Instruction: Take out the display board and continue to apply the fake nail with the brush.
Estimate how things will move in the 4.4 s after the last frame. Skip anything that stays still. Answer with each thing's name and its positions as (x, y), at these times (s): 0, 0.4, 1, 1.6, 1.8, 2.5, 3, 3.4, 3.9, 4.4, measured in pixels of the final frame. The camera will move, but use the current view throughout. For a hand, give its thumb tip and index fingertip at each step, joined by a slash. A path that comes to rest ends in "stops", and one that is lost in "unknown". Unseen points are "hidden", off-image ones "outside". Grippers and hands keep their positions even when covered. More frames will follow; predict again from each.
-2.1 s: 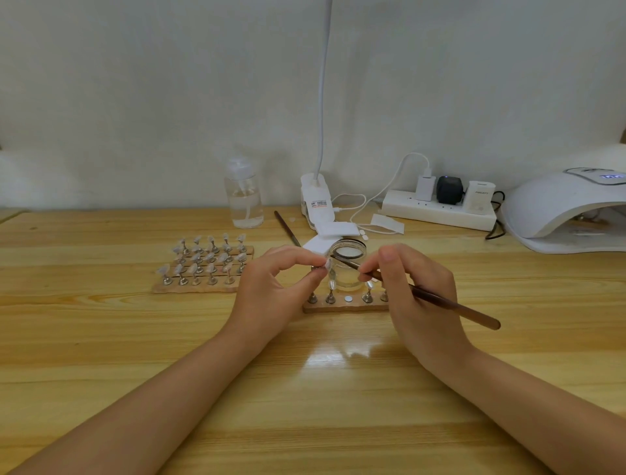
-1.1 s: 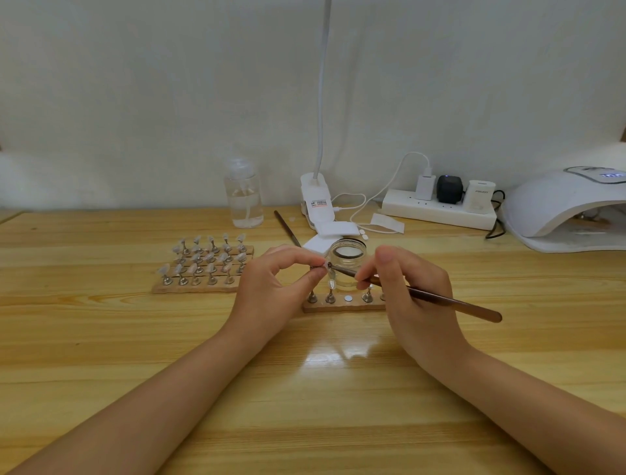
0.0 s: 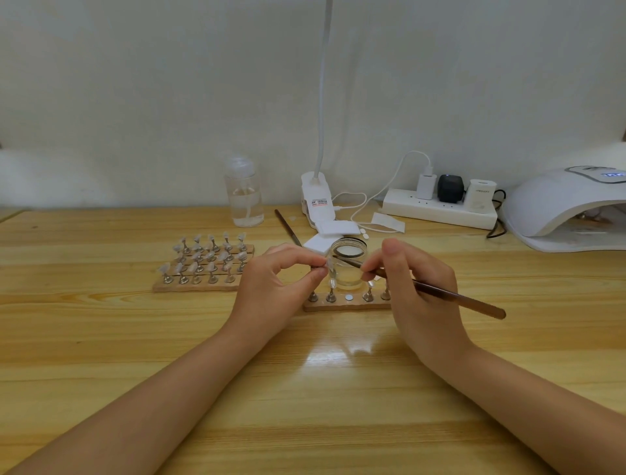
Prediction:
right hand: (387, 241)/(362, 268) (375, 247)/(354, 283) (382, 243)/(356, 274) (381, 245)/(357, 272) (377, 246)/(356, 275) (386, 241)/(361, 264) (381, 243)/(358, 269) (393, 240)/(364, 268) (378, 247)/(354, 282) (382, 242)/(357, 267)

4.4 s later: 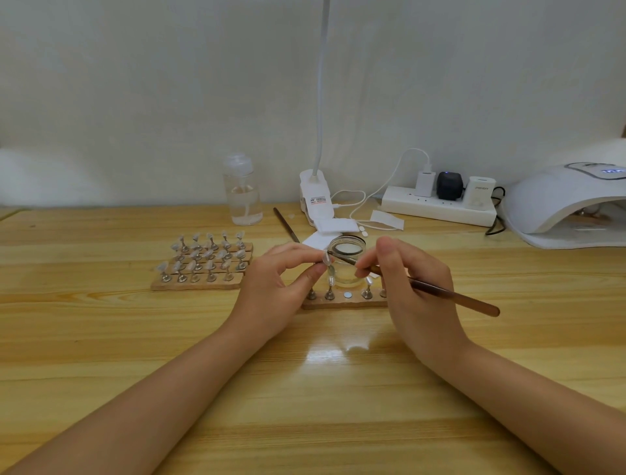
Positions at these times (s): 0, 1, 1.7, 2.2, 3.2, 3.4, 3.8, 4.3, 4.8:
brown nail brush: (414, 283) (422, 287) (428, 287) (418, 283) (431, 285) (416, 283) (425, 284) (411, 285) (431, 283)
left hand: (325, 266)/(334, 253) (325, 267)/(333, 246) (328, 268)/(340, 254) (331, 272)/(341, 259) (328, 272)/(341, 262) (328, 273)/(340, 263) (327, 272)/(339, 264) (327, 274)/(338, 269) (325, 271)/(337, 263)
right hand: (381, 239)/(355, 264) (388, 243)/(358, 278) (394, 241)/(363, 281) (386, 240)/(357, 274) (396, 237)/(365, 278) (386, 239)/(357, 269) (393, 238)/(362, 278) (379, 240)/(354, 269) (400, 234)/(366, 275)

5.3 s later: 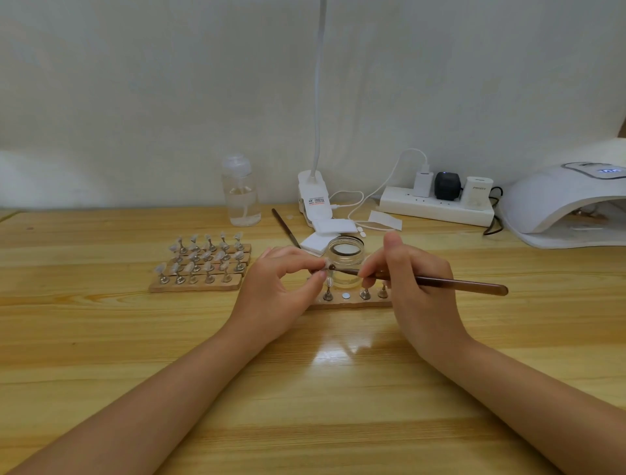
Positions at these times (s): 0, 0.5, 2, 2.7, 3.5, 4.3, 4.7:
brown nail brush: (419, 280) (415, 283) (424, 276) (383, 275) (401, 268) (386, 281) (404, 276)
fake nail on metal stand: (328, 266) (327, 264) (324, 260) (335, 272) (351, 274) (347, 290) (345, 290)
left hand: (326, 272)/(335, 258) (325, 269)/(334, 248) (327, 267)/(333, 252) (338, 277)/(342, 244) (345, 299)/(335, 249) (343, 301)/(335, 261) (337, 299)/(333, 263)
right hand: (386, 237)/(358, 275) (386, 238)/(354, 269) (358, 242)/(368, 249) (326, 284)/(337, 250) (348, 275)/(358, 253) (340, 292)/(345, 269) (359, 288)/(361, 267)

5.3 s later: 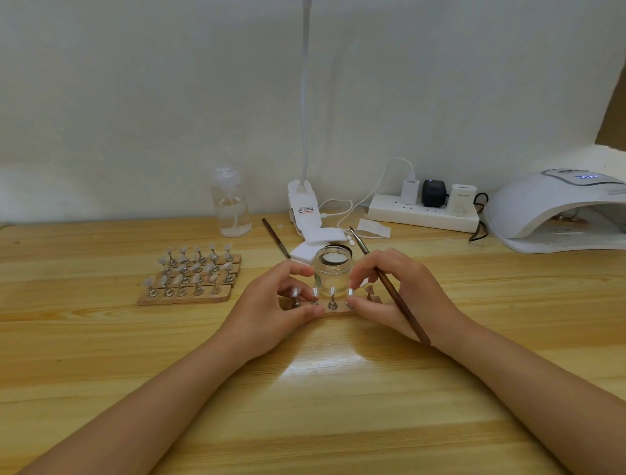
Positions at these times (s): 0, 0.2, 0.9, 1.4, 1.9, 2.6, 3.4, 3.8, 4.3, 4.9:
brown nail brush: (388, 285) (384, 289) (375, 288) (369, 290) (417, 233) (351, 230) (400, 210) (405, 209) (414, 218) (420, 225)
fake nail on metal stand: (350, 299) (348, 299) (333, 292) (324, 292) (311, 279) stops
left hand: (325, 310)/(318, 275) (325, 309)/(318, 274) (341, 302)/(341, 284) (330, 297)/(338, 284) (317, 286)/(323, 275) (321, 285)/(322, 277) (317, 285)/(323, 273) stops
right hand: (345, 299)/(348, 280) (343, 302)/(345, 281) (330, 289)/(333, 272) (321, 292)/(327, 271) (391, 201)/(352, 208) (318, 236)/(336, 241) (367, 211)/(383, 218) (373, 207)/(387, 214) (382, 214)/(397, 220) (388, 215)/(395, 226)

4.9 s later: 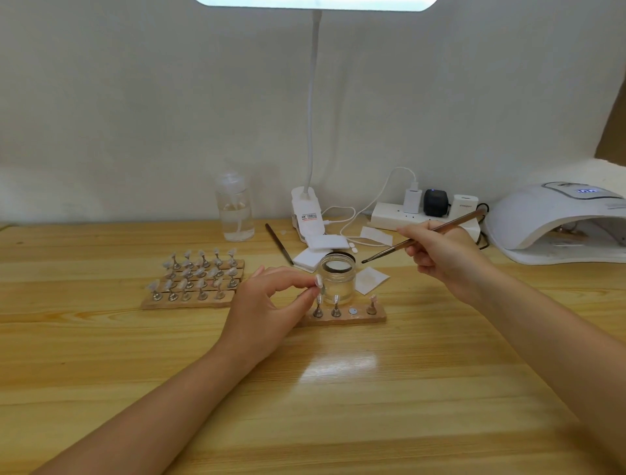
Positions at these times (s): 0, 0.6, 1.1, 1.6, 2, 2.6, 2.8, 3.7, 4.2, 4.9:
brown nail brush: (424, 236) (413, 274) (403, 306) (400, 309) (412, 305) (417, 304) (405, 303) (403, 300) (423, 300) (403, 314)
right hand: (393, 225)/(400, 236) (361, 251)/(357, 263) (344, 273)/(337, 285) (349, 272)/(335, 288) (357, 262)/(345, 286) (372, 262)/(349, 294) (353, 259)/(339, 281) (356, 257)/(337, 282) (380, 254)/(355, 285) (356, 268)/(337, 291)

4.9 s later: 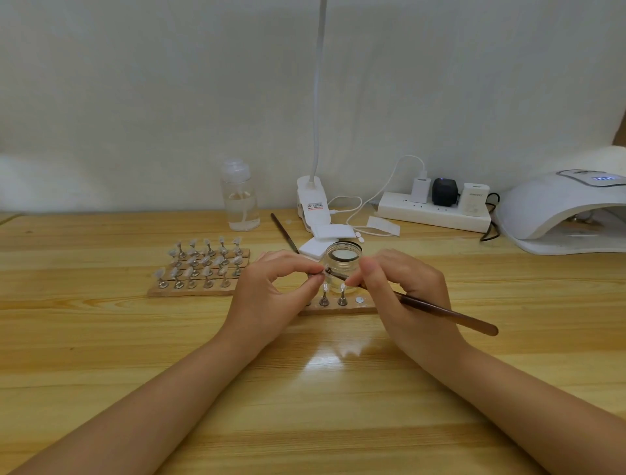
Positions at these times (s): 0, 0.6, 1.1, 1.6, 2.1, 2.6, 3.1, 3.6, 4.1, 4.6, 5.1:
brown nail brush: (412, 301) (408, 297) (425, 293) (415, 297) (411, 294) (426, 294) (419, 294) (414, 294) (409, 291) (415, 289) (419, 295)
left hand: (324, 278)/(328, 264) (323, 280)/(329, 269) (324, 280)/(329, 269) (324, 281)/(330, 269) (324, 282)/(330, 271) (324, 280)/(330, 268) (324, 276)/(335, 263) (322, 273)/(335, 255) (319, 273)/(333, 251) (320, 274)/(334, 259) (320, 273)/(332, 262)
right hand: (364, 255)/(344, 278) (364, 252)/(344, 275) (383, 248)/(356, 280) (372, 252)/(347, 281) (370, 249)/(346, 274) (382, 251)/(353, 289) (382, 247)/(355, 270) (371, 250)/(345, 273) (367, 248)/(342, 266) (375, 245)/(349, 266) (373, 251)/(351, 283)

